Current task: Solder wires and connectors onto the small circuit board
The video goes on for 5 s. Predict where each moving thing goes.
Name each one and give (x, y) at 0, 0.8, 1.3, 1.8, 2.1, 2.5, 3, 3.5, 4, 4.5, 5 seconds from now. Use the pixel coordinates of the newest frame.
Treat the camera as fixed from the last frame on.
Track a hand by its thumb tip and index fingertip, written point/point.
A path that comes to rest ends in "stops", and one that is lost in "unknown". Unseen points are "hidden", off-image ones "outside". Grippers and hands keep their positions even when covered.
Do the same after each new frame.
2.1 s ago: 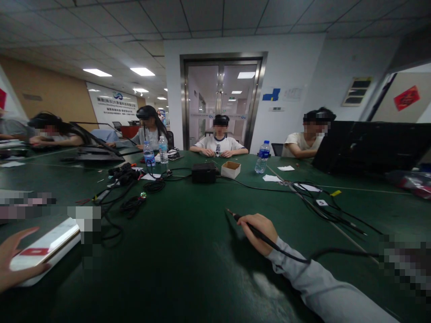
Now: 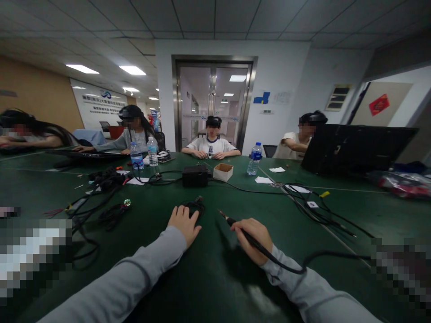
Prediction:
coiled black cable with small circuit board: (194, 209) (213, 214) (209, 221) (208, 224) (205, 225) stops
left hand: (200, 227)/(197, 213) (218, 214)/(214, 205) (213, 218)/(214, 209) (212, 215)/(213, 209) stops

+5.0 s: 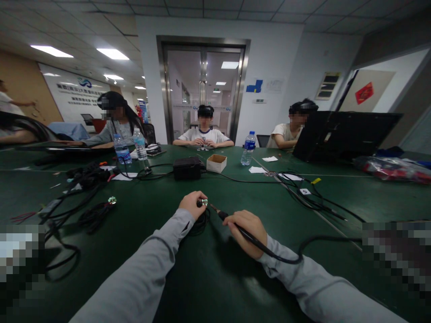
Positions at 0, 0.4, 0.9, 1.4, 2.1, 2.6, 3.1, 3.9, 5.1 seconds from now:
black corded soldering iron: (233, 224) (233, 224) (232, 225) (233, 225) (238, 217) (237, 217) (237, 218) (237, 219) (234, 224)
coiled black cable with small circuit board: (198, 222) (198, 222) (198, 222) (198, 221) (203, 214) (155, 199) (121, 190) stops
black and red wire bundle with small circuit board: (96, 214) (96, 214) (96, 214) (96, 214) (96, 214) (96, 214) (132, 208) (203, 209) (195, 210)
left hand: (203, 206)/(206, 202) (203, 205)/(206, 201) (202, 206)/(206, 201) (203, 205)/(206, 201) (205, 236)/(214, 214) unknown
right hand: (230, 222)/(224, 227) (229, 222)/(224, 228) (228, 223)/(223, 229) (230, 222)/(224, 228) (236, 213)/(230, 219) (234, 214)/(228, 220) (233, 214)/(227, 220) (233, 216)/(227, 222) (231, 222)/(225, 228)

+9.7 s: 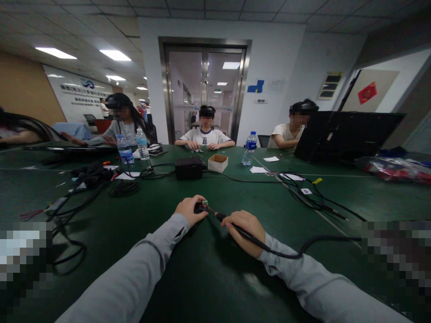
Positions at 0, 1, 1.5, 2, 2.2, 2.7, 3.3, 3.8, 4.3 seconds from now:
black corded soldering iron: (231, 224) (237, 221) (236, 221) (235, 222) (235, 222) (238, 220) (239, 218) (232, 222) (231, 222)
coiled black cable with small circuit board: (125, 188) (125, 188) (125, 188) (132, 188) (149, 188) (201, 214) (203, 217) stops
black and red wire bundle with small circuit board: (200, 207) (200, 209) (119, 204) (96, 208) stops
left hand: (205, 213)/(205, 203) (205, 221)/(204, 200) (122, 210)/(126, 193) (145, 191)/(139, 188) (156, 194)/(151, 188) (207, 229)/(207, 215) (204, 203)/(202, 201) stops
right hand: (228, 222)/(223, 228) (233, 218)/(228, 224) (232, 218)/(227, 223) (232, 220)/(227, 225) (232, 220)/(226, 225) (234, 217)/(228, 221) (235, 215)/(229, 220) (230, 221)/(224, 225) (229, 221)/(222, 224)

